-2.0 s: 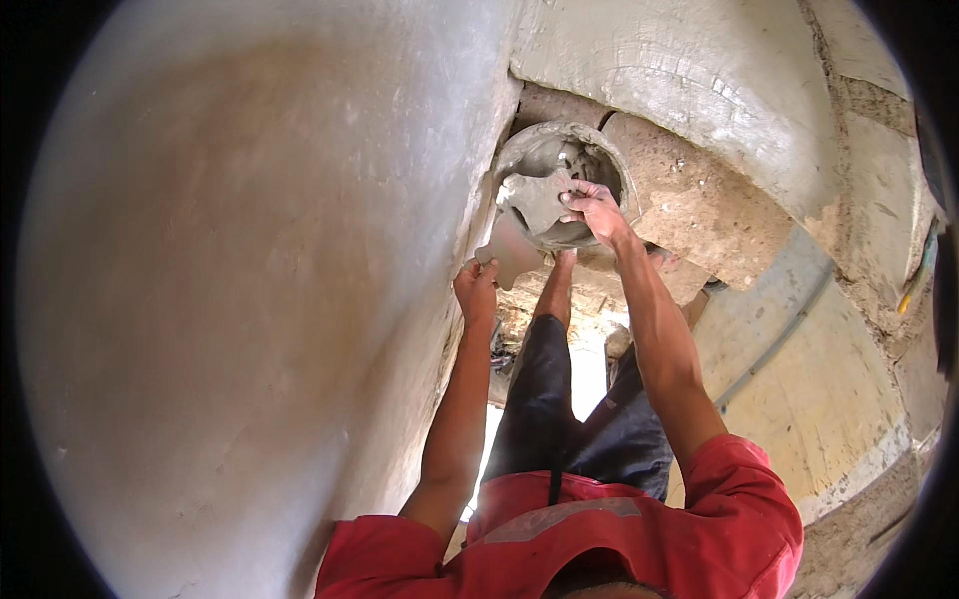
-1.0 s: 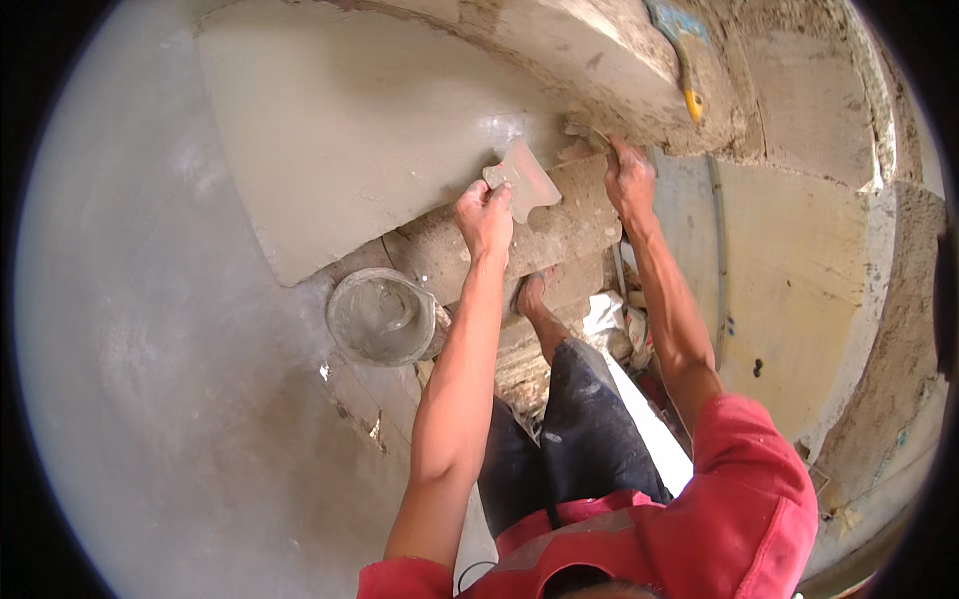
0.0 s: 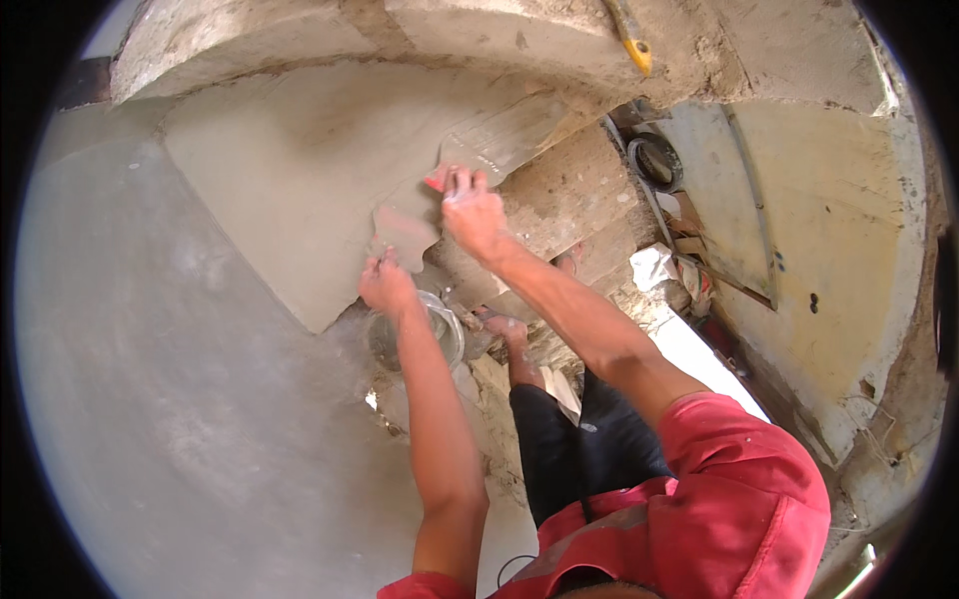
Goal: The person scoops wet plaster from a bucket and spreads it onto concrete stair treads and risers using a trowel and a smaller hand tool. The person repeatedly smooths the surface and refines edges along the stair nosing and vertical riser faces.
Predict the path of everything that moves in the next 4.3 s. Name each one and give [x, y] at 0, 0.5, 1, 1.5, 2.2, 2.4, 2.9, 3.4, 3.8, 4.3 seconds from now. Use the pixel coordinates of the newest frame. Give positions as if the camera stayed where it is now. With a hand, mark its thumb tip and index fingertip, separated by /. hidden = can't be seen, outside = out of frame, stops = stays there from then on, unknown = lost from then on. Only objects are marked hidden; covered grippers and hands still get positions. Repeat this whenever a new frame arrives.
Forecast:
plaster-coated red plastic scraper: [403, 235] [389, 264] [491, 182] [489, 143] [469, 156] [459, 177] [470, 164] [469, 178] [458, 181] [367, 261]
plaster-coated red plastic scraper: [462, 162] [445, 170] [527, 152] [559, 140] [554, 138] [530, 142] [589, 125] [548, 144] [614, 151] [467, 171]
left hand: [387, 249]/[386, 249] [377, 282]/[374, 273] [464, 175]/[466, 173] [463, 149]/[453, 141] [454, 164]/[440, 163] [444, 184]/[430, 185] [452, 169]/[446, 177] [451, 186]/[445, 188] [436, 191]/[431, 191] [352, 277]/[346, 275]
right hand: [459, 203]/[455, 170] [452, 174]/[456, 176] [568, 184]/[546, 156] [587, 174]/[579, 147] [571, 130]/[565, 134] [533, 135]/[536, 133] [601, 118]/[598, 122] [564, 143]/[557, 141] [602, 171]/[610, 161] [450, 200]/[460, 176]

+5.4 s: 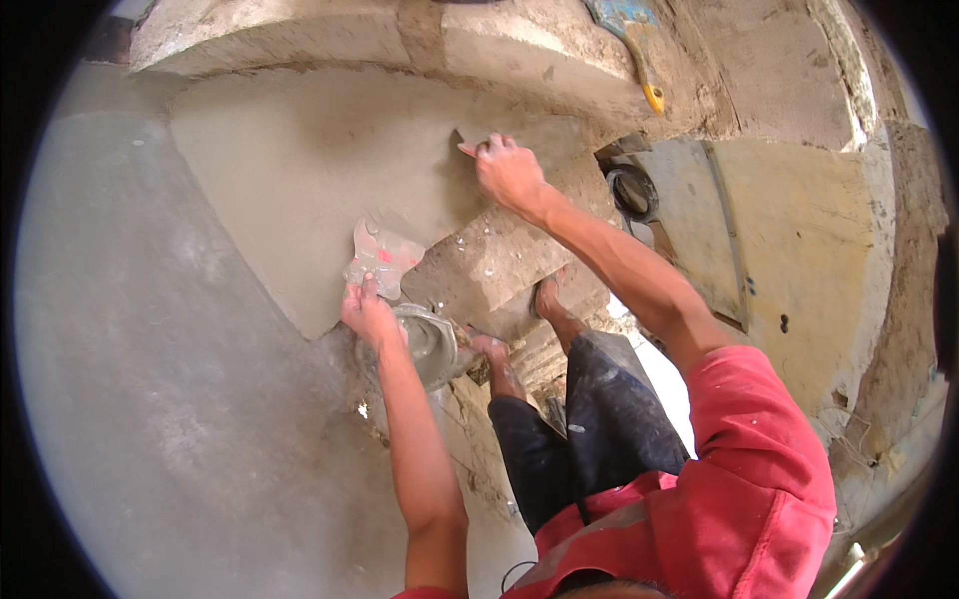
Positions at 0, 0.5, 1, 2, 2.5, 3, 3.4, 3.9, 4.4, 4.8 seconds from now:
plaster-coated red plastic scraper: [382, 258] [413, 247] [393, 241] [323, 306] [374, 309] [385, 293] [421, 288] [401, 305] [367, 342] [357, 363]
plaster-coated red plastic scraper: [466, 147] [515, 153] [482, 120] [363, 261] [426, 238] [471, 255] [432, 262] [457, 168] [387, 242] [305, 311]
left hand: [369, 276]/[368, 269] [397, 265]/[395, 260] [381, 256]/[381, 251] [313, 319]/[314, 315] [363, 326]/[360, 316] [371, 311]/[367, 296] [408, 292]/[404, 277] [390, 318]/[388, 311] [361, 351]/[363, 351] [369, 364]/[372, 364]
right hand: [498, 160]/[495, 142] [537, 181]/[537, 170] [478, 137]/[489, 138] [387, 283]/[382, 264] [455, 250]/[432, 229] [508, 262]/[476, 242] [473, 271]/[454, 252] [466, 181]/[472, 172] [377, 265]/[392, 252] [313, 325]/[319, 308]

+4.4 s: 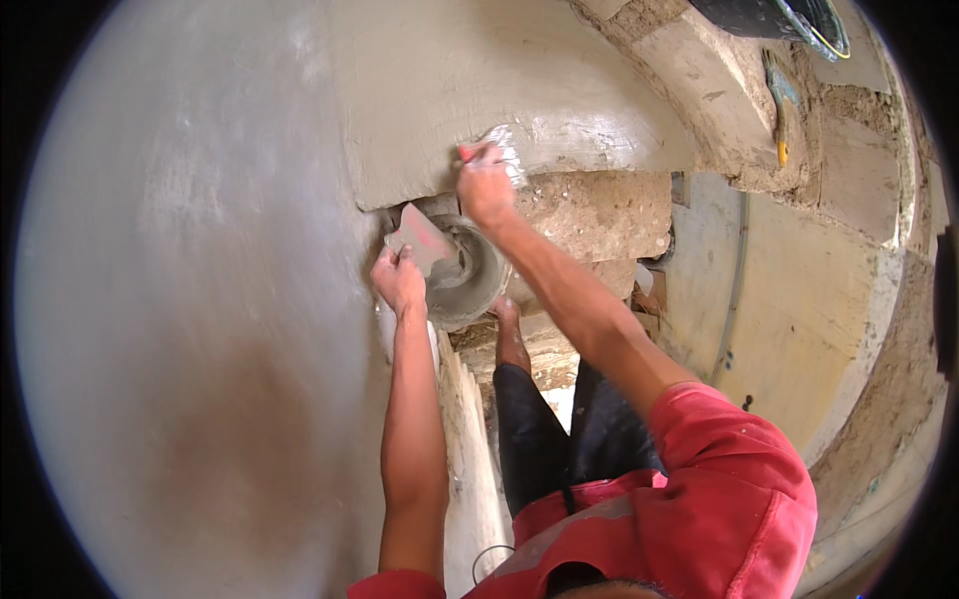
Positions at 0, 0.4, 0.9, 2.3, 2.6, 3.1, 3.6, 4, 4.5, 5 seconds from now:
plaster-coated red plastic scraper: [420, 240] [392, 259] [434, 232] [843, 247] [848, 166] [898, 219] [869, 235] [834, 190] [829, 137] [804, 88]
plaster-coated red plastic scraper: [487, 153] [370, 175] [518, 129] [807, 195] [874, 203] hidden [887, 161] [824, 149] [883, 224] [864, 192]
left hand: [408, 246]/[409, 247] [407, 265]/[408, 266] [419, 234]/[422, 241] [852, 242]/[845, 178] [849, 188]/[833, 99] [907, 223]/[907, 170] [886, 220]/[881, 170] [828, 188]/[821, 137] [830, 134]/[817, 92] [792, 97]/[759, 32]
right hand: [467, 170]/[484, 166] [373, 193]/[386, 180] [528, 121]/[541, 144] [825, 192]/[805, 187] [868, 249]/[879, 230] unknown

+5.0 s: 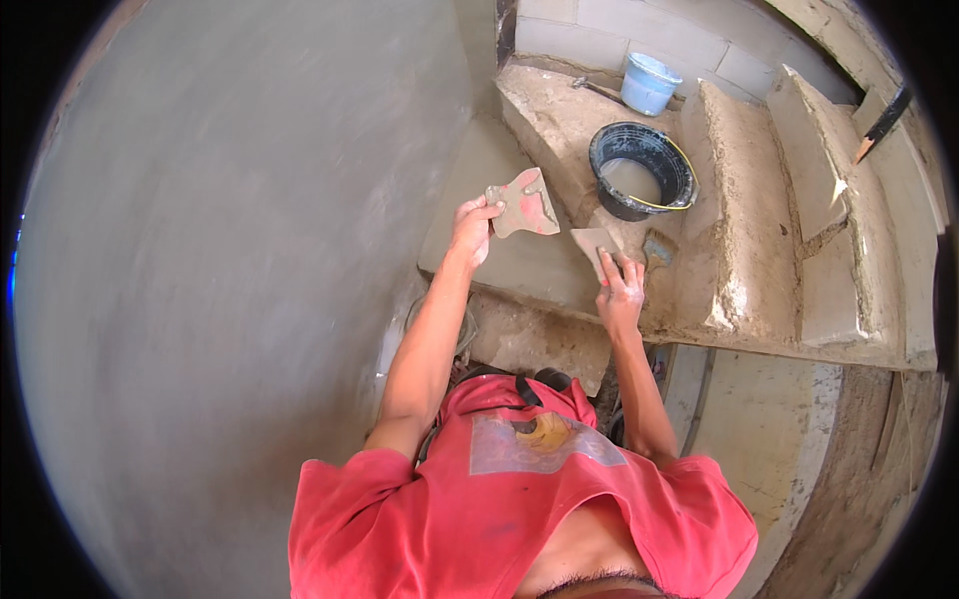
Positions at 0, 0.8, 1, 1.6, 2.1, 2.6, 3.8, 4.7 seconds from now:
plaster-coated red plastic scraper: [523, 205] [442, 257] [436, 246] [431, 215] [431, 209] [470, 177] [456, 219] [455, 223]
plaster-coated red plastic scraper: [598, 249] [549, 285] [536, 262] [458, 234] [441, 221] [485, 169] [495, 176] [474, 156]
left hand: [503, 204]/[507, 194] [425, 264]/[423, 254] [421, 255]/[419, 246] [416, 224]/[417, 212] [419, 216]/[420, 208] [460, 174]/[464, 170] [449, 219]/[447, 219] [449, 223]/[447, 223]
right hand: [607, 287]/[600, 252] [563, 310]/[554, 287] [548, 293]/[543, 266] [473, 262]/[461, 236] [464, 234]/[451, 218] [497, 180]/[493, 171] [494, 190]/[499, 183] [481, 169]/[480, 163]

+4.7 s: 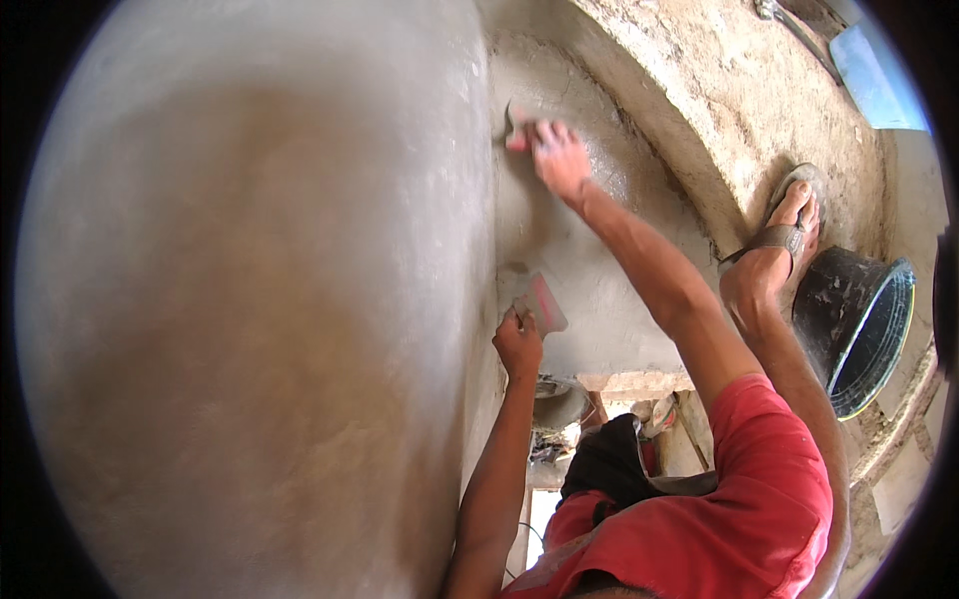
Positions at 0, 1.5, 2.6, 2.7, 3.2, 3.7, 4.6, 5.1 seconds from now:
plaster-coated red plastic scraper: [539, 307] [538, 307] [538, 317] [539, 318] [539, 322] [536, 326] [560, 363] [554, 409]
plaster-coated red plastic scraper: [518, 129] [508, 115] [511, 197] [514, 234] [511, 65] [512, 255] [508, 268] [519, 362]
left hand: [531, 314]/[525, 307] [530, 318]/[522, 305] [530, 325]/[524, 320] [528, 326]/[523, 319] [529, 334]/[524, 325] [526, 335]/[521, 328] [550, 372]/[548, 363] [545, 416]/[542, 412]
right hand: [542, 158]/[535, 140] [525, 140]/[523, 124] [534, 218]/[532, 206] [533, 255]/[530, 242] [532, 79]/[516, 63] [531, 273]/[520, 254] [526, 293]/[526, 286] [537, 373]/[527, 359]

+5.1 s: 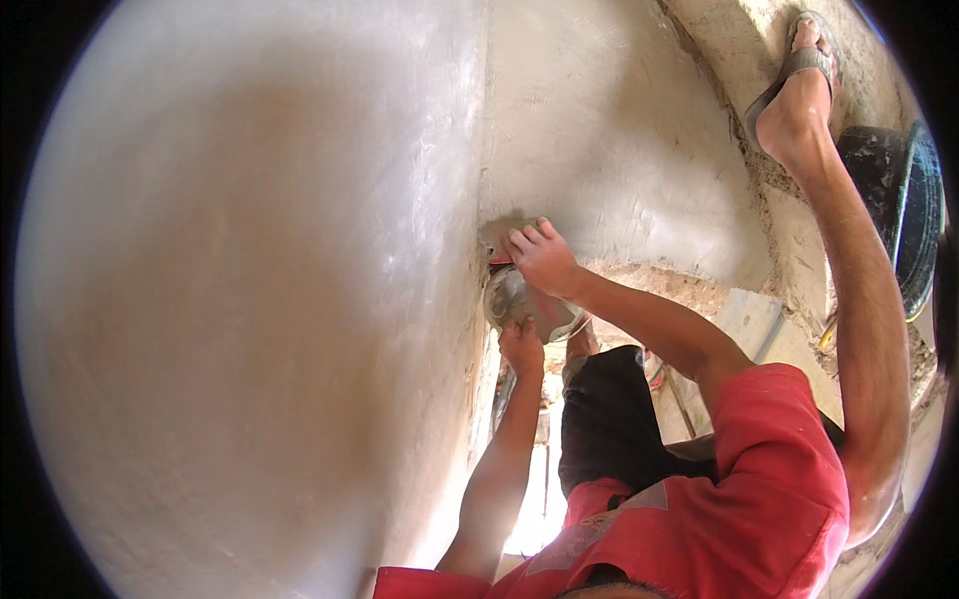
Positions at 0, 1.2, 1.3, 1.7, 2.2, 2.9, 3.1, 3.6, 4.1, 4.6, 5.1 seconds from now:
plaster-coated red plastic scraper: [542, 311] [536, 324] [531, 327] [551, 379] [643, 478] [756, 549] [765, 532] [725, 509] [651, 466] [620, 424] [605, 293]
plaster-coated red plastic scraper: [502, 240] [543, 263] [564, 273] [678, 414] [720, 552] [805, 521] [803, 521] [755, 526] [705, 516] [701, 497] [646, 378]
left hand: [530, 318]/[526, 315] [518, 337]/[516, 324] [510, 342]/[509, 325] [526, 388]/[526, 368] [601, 488]/[612, 468] [732, 572]/[760, 549] [732, 557]/[758, 539] [702, 520]/[720, 509] [632, 478]/[638, 462] [592, 437]/[596, 415] [586, 296]/[590, 284]
right hand: [523, 255]/[512, 237] [561, 256]/[549, 255] [586, 277]/[574, 268] [694, 435]/[697, 420] [717, 556]/[728, 551] [795, 511]/[806, 534] [789, 512]/[801, 533] [751, 522]/[757, 533] [709, 518]/[710, 522] [707, 505]/[708, 499] [656, 398]/[655, 376]

